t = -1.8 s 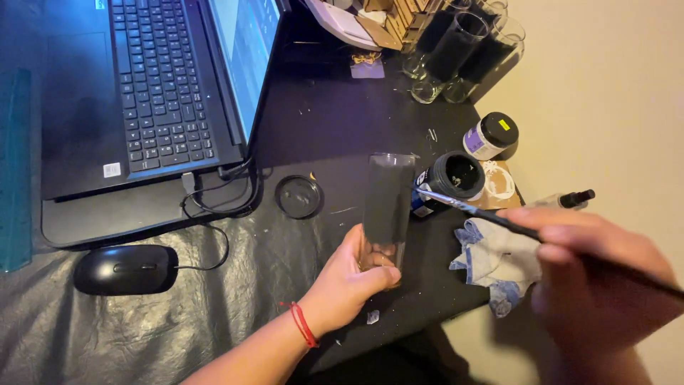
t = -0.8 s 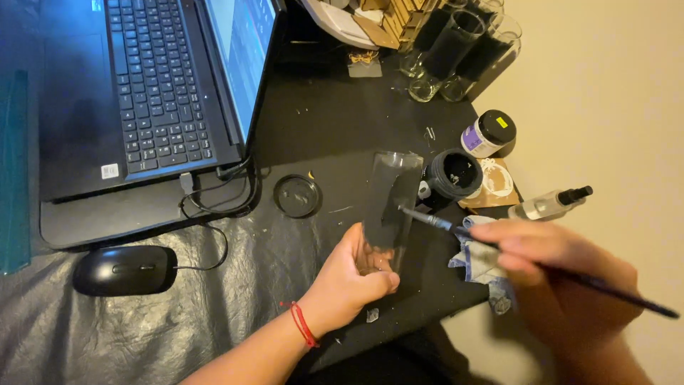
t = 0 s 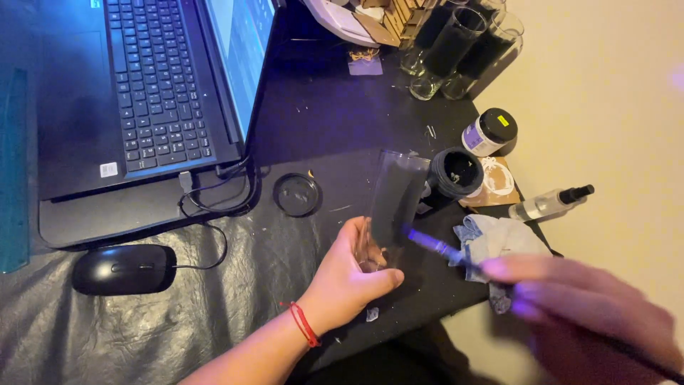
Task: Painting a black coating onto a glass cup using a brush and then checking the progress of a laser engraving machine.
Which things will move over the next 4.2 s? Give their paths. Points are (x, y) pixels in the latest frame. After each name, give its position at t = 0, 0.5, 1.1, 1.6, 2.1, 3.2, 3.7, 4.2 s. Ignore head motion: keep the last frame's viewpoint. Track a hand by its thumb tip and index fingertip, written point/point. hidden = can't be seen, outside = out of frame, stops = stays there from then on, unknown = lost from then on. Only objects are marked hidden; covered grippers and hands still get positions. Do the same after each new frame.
black-handled paintbrush: (529, 299) (508, 308) (507, 302) (492, 274) (514, 282) (524, 239) (523, 215) (498, 310)
left hand: (399, 273)/(383, 239) (396, 270)/(376, 234) (396, 269)/(377, 236) (397, 271)/(379, 243) (397, 271)/(375, 253) (396, 271)/(380, 233) (401, 274)/(384, 238) (396, 269)/(374, 251)
right hand: (515, 311)/(509, 287) (478, 309)/(476, 296) (483, 301)/(479, 291) (486, 289)/(472, 279) (507, 303)/(492, 280) (516, 219)/(519, 231) (528, 196)/(524, 216) (471, 314)/(478, 292)

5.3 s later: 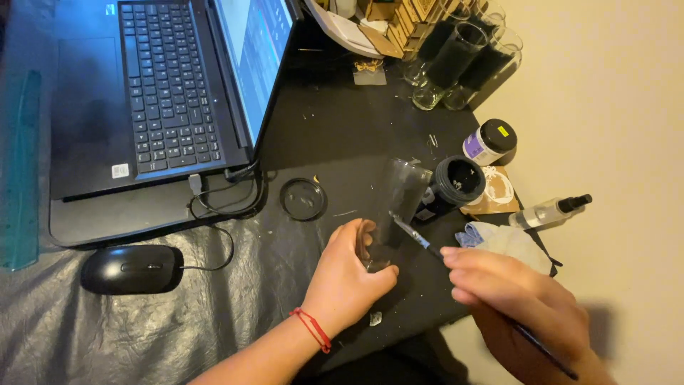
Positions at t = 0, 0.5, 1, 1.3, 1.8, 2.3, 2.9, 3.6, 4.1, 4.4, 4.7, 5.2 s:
black-handled paintbrush: (479, 291) (501, 278) (478, 293) (483, 292) (490, 295) (532, 242) (553, 251) (496, 292) (530, 295) (538, 303) (558, 265) (569, 243)
left hand: (393, 269)/(375, 232) (394, 271)/(376, 230) (394, 271)/(376, 231) (393, 271)/(377, 234) (393, 271)/(373, 227) (392, 270)/(372, 226) (393, 271)/(372, 226) (391, 269)/(372, 227) (391, 271)/(373, 229) (394, 272)/(377, 237) (403, 283)/(386, 263) (403, 284)/(392, 262)
right hand: (462, 287)/(451, 279) (473, 278)/(468, 268) (472, 305)/(455, 291) (482, 312)/(464, 296) (481, 303)/(461, 291) (511, 229)/(512, 230) (538, 246)/(534, 237) (498, 310)/(473, 283) (522, 313)/(494, 283) (518, 321)/(495, 298) (531, 262)/(519, 265) (545, 238)/(539, 239)

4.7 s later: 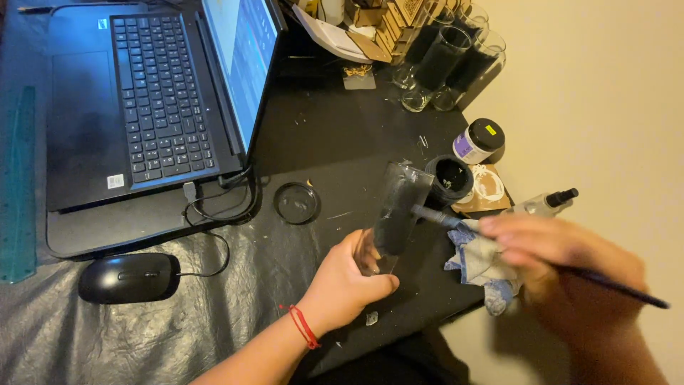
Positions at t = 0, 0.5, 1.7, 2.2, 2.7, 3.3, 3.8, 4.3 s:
tall glass cup with black coating: (397, 219) (398, 220) (397, 219) (395, 219) (395, 212) (397, 238) (391, 243) (387, 248)
black-handled paintbrush: (534, 256) (543, 235) (532, 228) (495, 271) (506, 279) (516, 286) (571, 297) (577, 249)
left hand: (394, 281)/(378, 263) (394, 282)/(383, 262) (387, 274)/(375, 242) (385, 275)/(373, 253) (385, 281)/(385, 248) (400, 299)/(403, 267) (363, 287)/(401, 302) (341, 288)/(394, 305)
right hand: (510, 255)/(499, 258) (521, 231)/(516, 232) (489, 218)/(490, 218) (462, 267)/(462, 262) unknown

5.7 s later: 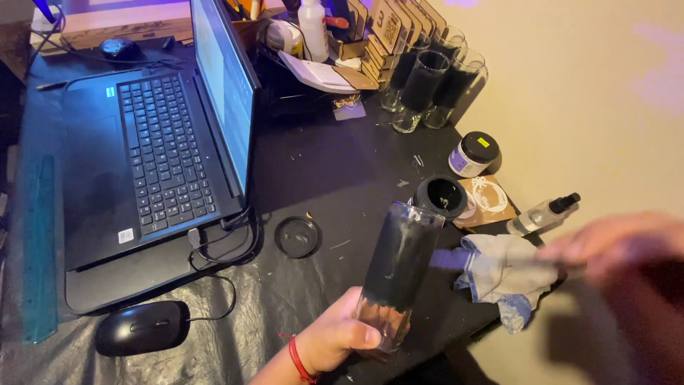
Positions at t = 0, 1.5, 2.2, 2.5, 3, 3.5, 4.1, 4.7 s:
tall glass cup with black coating: (399, 273) (397, 256) (395, 255) (392, 254) stops
black-handled paintbrush: (556, 262) (507, 293) (532, 256) (536, 224) (535, 223) (531, 198) (543, 246) (520, 295)
left hand: (379, 339)/(407, 320) (396, 319)/(369, 304) (393, 313)/(369, 298) (391, 309)/(369, 295) (390, 304)/(365, 291) stops
right hand: (595, 268)/(593, 263) (487, 300)/(482, 298) (516, 251)/(522, 248) (520, 222)/(543, 218) (511, 220)/(527, 218) (535, 179)/(545, 188) (580, 226)/(572, 247) (522, 310)/(539, 304)

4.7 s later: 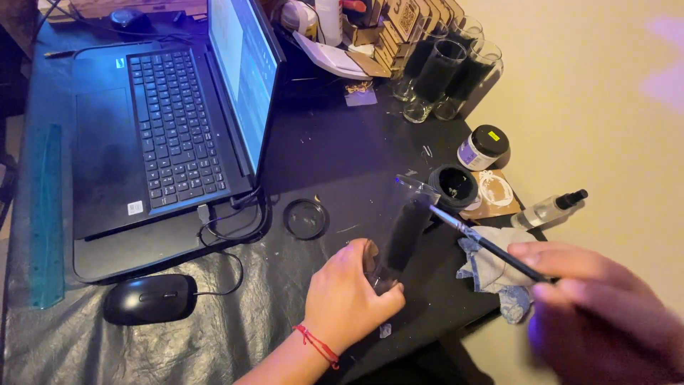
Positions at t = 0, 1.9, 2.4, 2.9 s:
tall glass cup with black coating: (402, 234) hidden hidden (394, 260)
black-handled paintbrush: (540, 278) hidden hidden (562, 302)

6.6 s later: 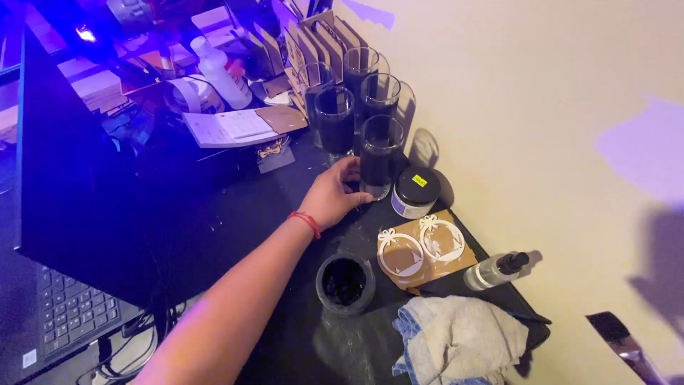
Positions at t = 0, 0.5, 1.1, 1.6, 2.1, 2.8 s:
black-handled paintbrush: hidden hidden (493, 363) (426, 287) (380, 293) (403, 383)
black paint jar: (345, 284) (345, 284) (345, 284) (345, 284) (331, 303) outside
round black jar lid: (209, 331) (209, 331) (209, 331) (254, 319) (289, 321) outside
left hand: (375, 201)/(363, 162) (350, 200)/(351, 174) outside/(183, 336) (251, 376)/(239, 298) outside/(294, 290) outside

